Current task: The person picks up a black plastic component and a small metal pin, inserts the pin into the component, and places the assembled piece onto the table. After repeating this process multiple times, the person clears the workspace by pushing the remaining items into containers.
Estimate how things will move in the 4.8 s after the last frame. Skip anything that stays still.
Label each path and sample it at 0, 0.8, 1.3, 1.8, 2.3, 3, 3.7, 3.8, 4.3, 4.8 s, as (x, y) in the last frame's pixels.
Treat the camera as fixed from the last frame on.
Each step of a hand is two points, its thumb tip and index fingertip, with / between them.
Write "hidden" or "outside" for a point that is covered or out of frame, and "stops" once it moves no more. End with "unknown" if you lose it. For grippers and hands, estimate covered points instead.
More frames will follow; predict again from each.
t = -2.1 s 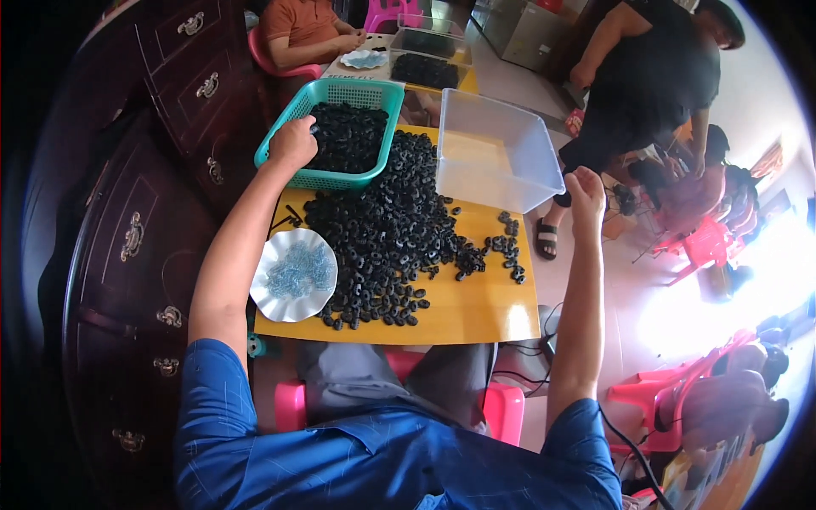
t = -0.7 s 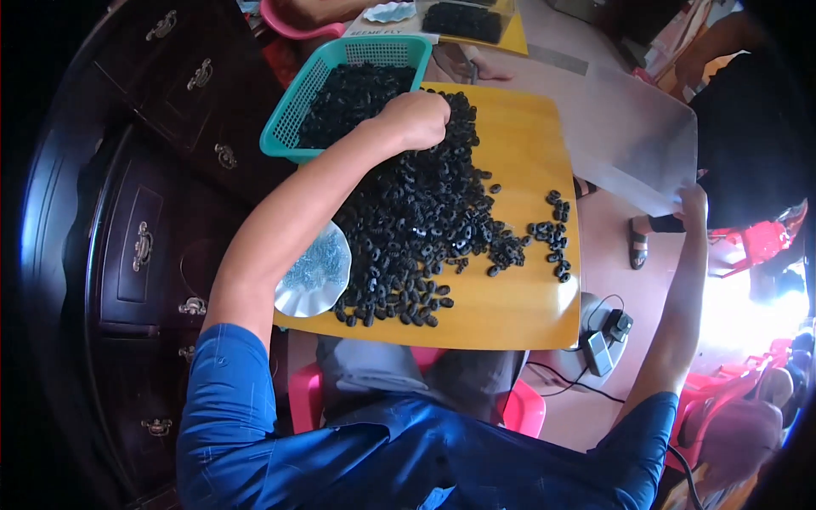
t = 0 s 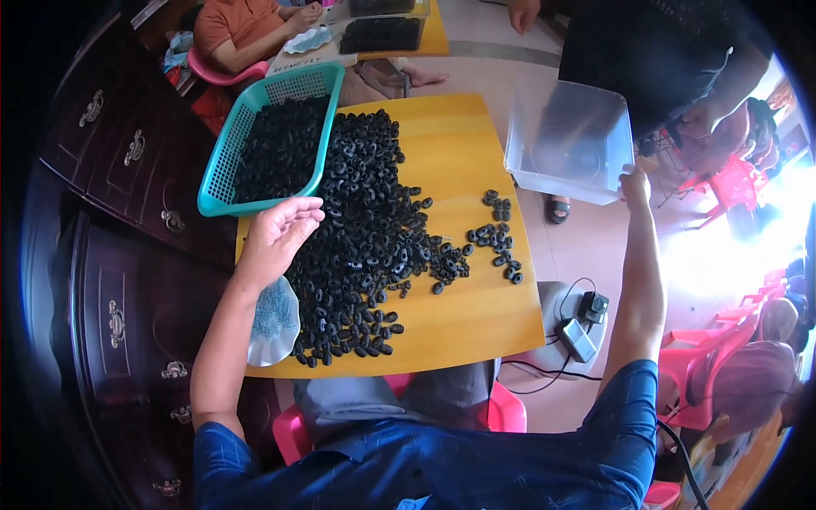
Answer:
clear plastic bin: (570, 143) (530, 145) (521, 126) (539, 139) (522, 160) stops
left hand: (314, 219)/(321, 204) (335, 212)/(333, 174) (336, 146)/(341, 118) (314, 151)/(314, 123) (218, 185)/(210, 171) (298, 248)/(264, 219) (350, 265)/(325, 223) (368, 271)/(343, 227) (427, 279)/(398, 221) (439, 276)/(418, 223)
right hand: (623, 174)/(622, 165) (575, 169)/(573, 161) (564, 150)/(566, 142) (572, 171)/(592, 159) (443, 173)/(449, 140) (366, 220)/(392, 187) (415, 228)/(414, 211) (419, 236)/(419, 220) (414, 235)/(407, 212) (438, 240)/(435, 226)

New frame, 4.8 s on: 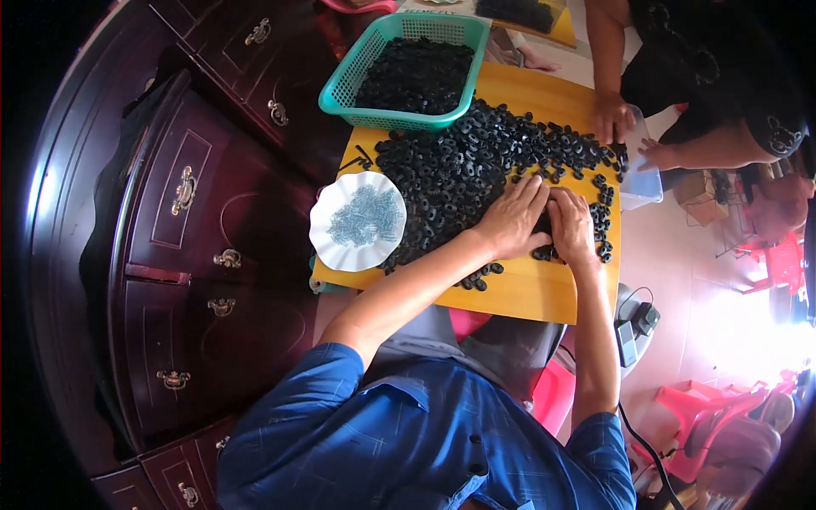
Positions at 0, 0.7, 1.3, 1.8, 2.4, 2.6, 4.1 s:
pile of black plastic components: (465, 176) (484, 187) (505, 189) (501, 193) (508, 183) (517, 184) (528, 189)
left hand: (545, 235)/(542, 181) (470, 206)/(441, 143) (501, 178)/(488, 124) (493, 166)/(487, 132) (431, 175)/(397, 130) (456, 179)/(426, 133) (509, 138)/(510, 112)
right hand: (551, 203)/(551, 190) (503, 187)/(530, 164) (504, 184)/(535, 163) (520, 185)/(548, 163) (453, 201)/(495, 166) (461, 184)/(500, 156) (607, 155)/(612, 146)

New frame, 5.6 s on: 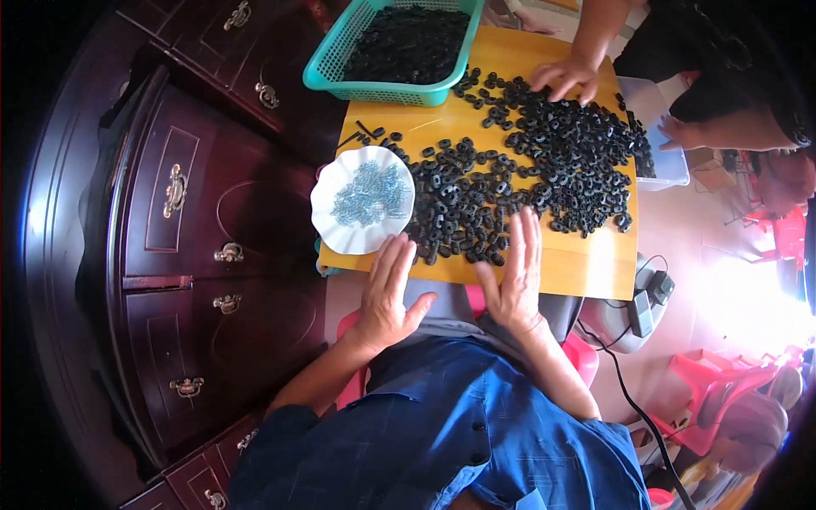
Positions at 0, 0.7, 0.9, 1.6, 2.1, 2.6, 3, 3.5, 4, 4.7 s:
white scalloped dish of pins: (363, 199) (372, 197) (366, 195) (378, 30) (396, 35) stops
pile of black plastic components: (529, 166) (517, 181) (519, 178) (501, 190) (501, 190) (501, 190) (487, 190) (515, 169) (541, 164) (570, 169)
left hand: (432, 294)/(409, 241) (328, 213)/(328, 216) (322, 206)/(326, 207) (332, 41)/(335, 43) (363, 46)/(364, 46) (357, 64)/(340, 37) (431, 267)/(415, 178) (461, 213)/(461, 134) (474, 155)/(482, 108) (510, 123)/(514, 88)
right hand: (485, 261)/(522, 214) (445, 261)/(477, 205) (447, 260)/(479, 205) (467, 263)/(495, 213) (478, 257)/(506, 211) (468, 267)/(504, 215) (448, 251)/(486, 193) (462, 197)/(491, 156) (469, 152)/(497, 124) (510, 113)/(529, 95)

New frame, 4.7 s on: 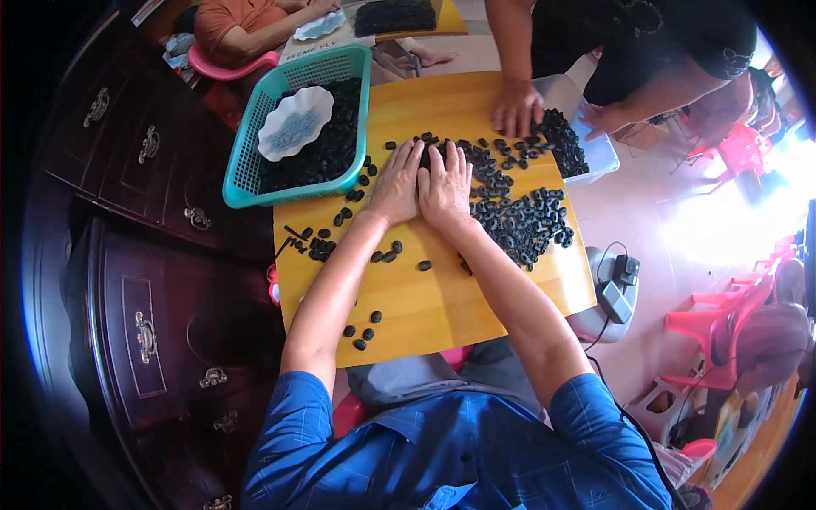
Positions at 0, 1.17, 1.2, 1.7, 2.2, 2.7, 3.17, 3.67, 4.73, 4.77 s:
pile of black plastic components: (497, 201) (485, 215) (487, 216) (480, 214) (495, 227) (481, 224) (484, 223) (477, 222) (464, 225) (462, 226)
left hand: (426, 179)/(420, 142) (431, 189)/(425, 162) (432, 195)/(426, 165) (462, 138)/(458, 116) (484, 183)/(491, 162) (389, 237)/(388, 202) (415, 255)/(401, 219) (341, 238)/(325, 209) (320, 190)/(316, 175) (304, 180)/(298, 166)
right hand: (423, 171)/(436, 144) (438, 179)/(430, 167) (442, 184)/(433, 172) (522, 133)/(517, 127) (497, 164)/(490, 167) (590, 213)/(576, 198) (555, 218)/(556, 200) (403, 161)/(397, 145) (447, 208)/(431, 185) (446, 216)/(432, 192)

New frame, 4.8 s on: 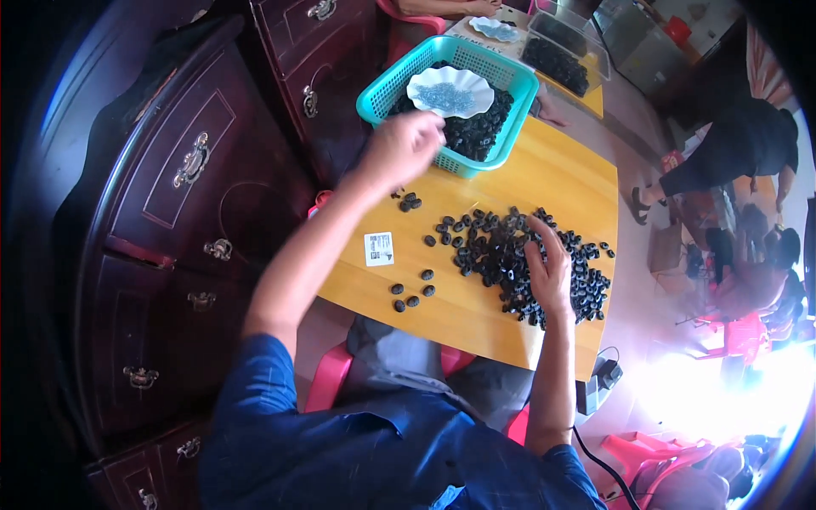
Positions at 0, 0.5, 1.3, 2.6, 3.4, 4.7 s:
white scalloped dish of pins: (450, 92) (439, 92) (438, 82) (356, 243) (373, 247) (373, 247)
left hand: (440, 142)/(439, 128) (405, 101)/(399, 102) (395, 84)/(401, 84) (298, 251)/(304, 249) (285, 244)/(292, 253) (309, 248)/(316, 254)
right hand: (530, 244)/(530, 220) (508, 285)/(506, 265) (514, 295)/(512, 277) (517, 335)/(516, 321) (602, 232)/(594, 226) (553, 213)/(548, 202)

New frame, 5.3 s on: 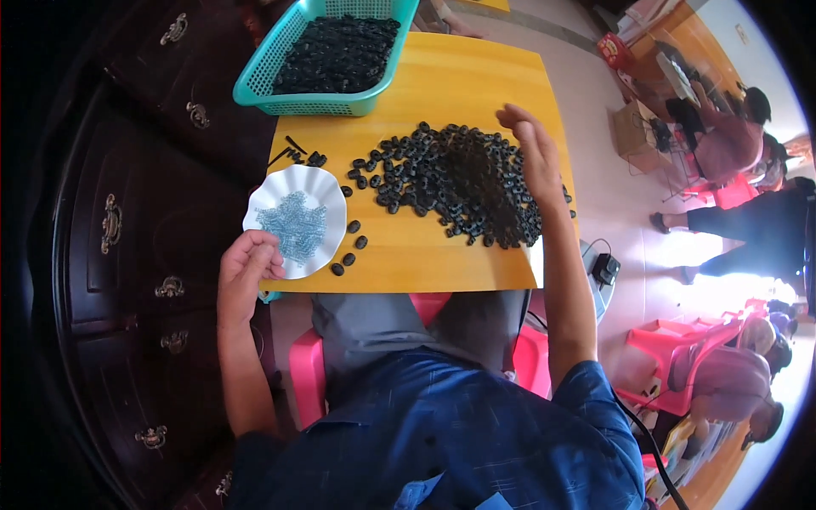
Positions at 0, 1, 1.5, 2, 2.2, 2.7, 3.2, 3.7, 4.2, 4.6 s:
left hand: (269, 244)/(276, 243) (494, 248)/(502, 234) (530, 212)/(531, 213) (530, 211)/(526, 209) (533, 214)/(529, 211) (536, 215)/(532, 212) (535, 218)/(533, 213) (531, 210)/(528, 207) (473, 305)/(480, 302) (449, 308)/(455, 302)
right hand: (523, 125)/(508, 111) (594, 248)/(582, 241) (593, 249)/(581, 243) (578, 248)/(571, 242) (572, 248)/(568, 242) (563, 234)/(566, 222) (559, 228)/(561, 220) (559, 227)/(562, 222) (557, 228)/(562, 225) (552, 231)/(560, 229)

